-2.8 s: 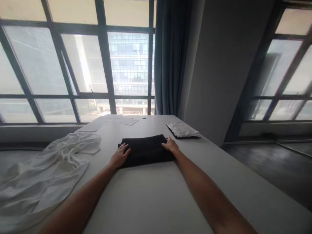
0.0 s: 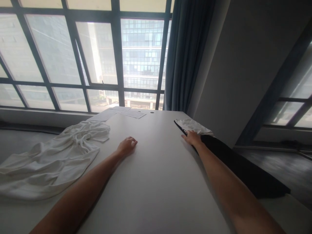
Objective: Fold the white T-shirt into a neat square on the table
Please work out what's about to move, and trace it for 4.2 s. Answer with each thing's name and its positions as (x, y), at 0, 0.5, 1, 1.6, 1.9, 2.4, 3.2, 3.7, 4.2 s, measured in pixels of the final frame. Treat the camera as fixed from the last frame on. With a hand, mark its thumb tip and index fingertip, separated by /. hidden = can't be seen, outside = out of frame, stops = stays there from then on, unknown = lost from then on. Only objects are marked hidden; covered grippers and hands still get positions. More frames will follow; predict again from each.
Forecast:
white T-shirt: (59, 156) (58, 158) (79, 160) (132, 155) (133, 155) (135, 164) (142, 148) (146, 142) (145, 145)
left hand: (135, 141)/(135, 142) (111, 140)/(108, 140) (149, 149)/(150, 152) (129, 151)/(127, 141) (140, 163)/(133, 150) (130, 132)/(126, 135) unknown
right hand: (183, 136)/(187, 133) (161, 144)/(163, 141) (150, 142)/(152, 140) (178, 132)/(179, 132) (164, 145)/(166, 138) (168, 140)/(174, 137) (175, 134)/(175, 133) (163, 129)/(166, 127) (161, 138)/(164, 135)

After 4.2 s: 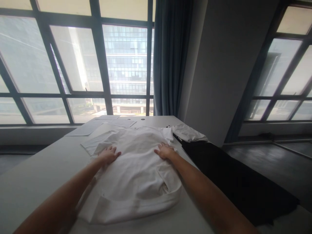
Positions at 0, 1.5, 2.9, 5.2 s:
white T-shirt: (136, 168) (132, 171) (141, 183) (145, 169)
left hand: (122, 152)/(117, 149) (93, 201)/(95, 192) (101, 195)/(104, 173) (129, 127)/(129, 122)
right hand: (154, 150)/(158, 145) (188, 159)/(187, 160) (184, 174)/(183, 166) (166, 138)/(168, 138)

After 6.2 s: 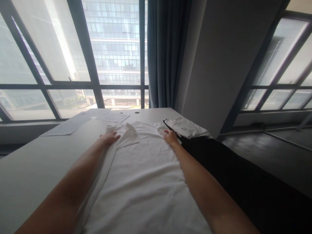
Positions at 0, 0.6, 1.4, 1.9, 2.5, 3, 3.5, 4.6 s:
white T-shirt: (141, 172) (145, 171) (140, 175) (125, 178) (131, 179) (133, 201) (140, 185) (138, 179)
left hand: (119, 135)/(116, 133) (136, 132)/(133, 127) (116, 139)/(116, 138) (107, 146)/(109, 145) (112, 152)/(111, 144) (115, 170)/(112, 158) (140, 149)/(137, 142) (131, 141)/(127, 133)
right hand: (165, 135)/(164, 132) (164, 132)/(167, 134) (158, 125)/(160, 119) (115, 146)/(115, 139) (134, 145)/(141, 136) (139, 161)/(146, 148) (145, 150)/(148, 144) (147, 143)/(150, 138)

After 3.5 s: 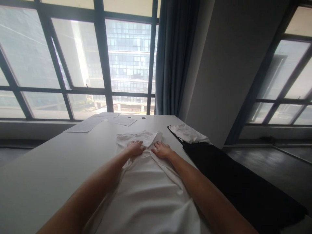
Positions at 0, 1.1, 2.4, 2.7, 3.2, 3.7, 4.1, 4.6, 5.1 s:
white T-shirt: (145, 179) (143, 174) (142, 172) (142, 171) (141, 172) (144, 165) (146, 170) (147, 174) (150, 177)
left hand: (147, 148)/(144, 142) (139, 141)/(136, 134) (142, 146)/(136, 140) (141, 144)/(136, 138) (139, 148)/(138, 142) (141, 140)/(140, 136) (135, 145)/(131, 143) (120, 177)/(113, 176) (128, 174)/(118, 178)
right hand: (151, 149)/(154, 144) (153, 143)/(156, 140) (146, 154)/(147, 145) (145, 150)/(148, 143) (145, 151)/(147, 142) (145, 143)/(145, 139) (156, 147)/(157, 143) (176, 166)/(180, 164) (179, 168)/(179, 168)

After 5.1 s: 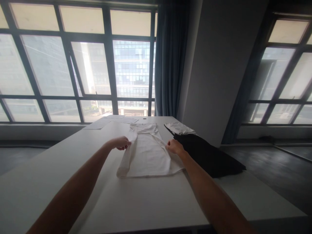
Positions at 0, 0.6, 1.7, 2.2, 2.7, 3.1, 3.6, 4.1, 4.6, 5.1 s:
left hand: (133, 147)/(127, 149) (138, 148)/(132, 154) (134, 160)/(135, 150) (135, 162)/(136, 152) (142, 171)/(146, 163) (143, 161)/(145, 163) (144, 158)/(147, 153) (147, 161)/(148, 157) (145, 161)/(148, 155) (151, 159)/(150, 159)
right hand: (167, 147)/(168, 147) (151, 147)/(152, 147) unknown

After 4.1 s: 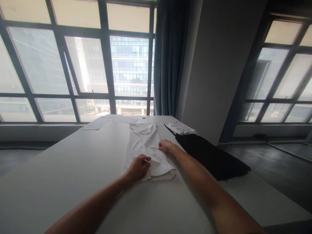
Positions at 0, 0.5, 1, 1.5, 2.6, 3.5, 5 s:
white T-shirt: (147, 151) (148, 152) (147, 152) (145, 154) (144, 144) (145, 143) (149, 147)
left hand: (151, 164)/(152, 160) (148, 164)/(151, 157) (154, 162)/(154, 162) (144, 148)/(142, 143) (142, 138)/(141, 135) (140, 170)/(141, 165) (131, 174)/(133, 169)
right hand: (160, 150)/(160, 150) (159, 148)/(159, 148) (162, 145)/(163, 144) (148, 140)/(150, 135) (146, 136)/(147, 133) (164, 162)/(163, 160) (180, 164)/(170, 158)

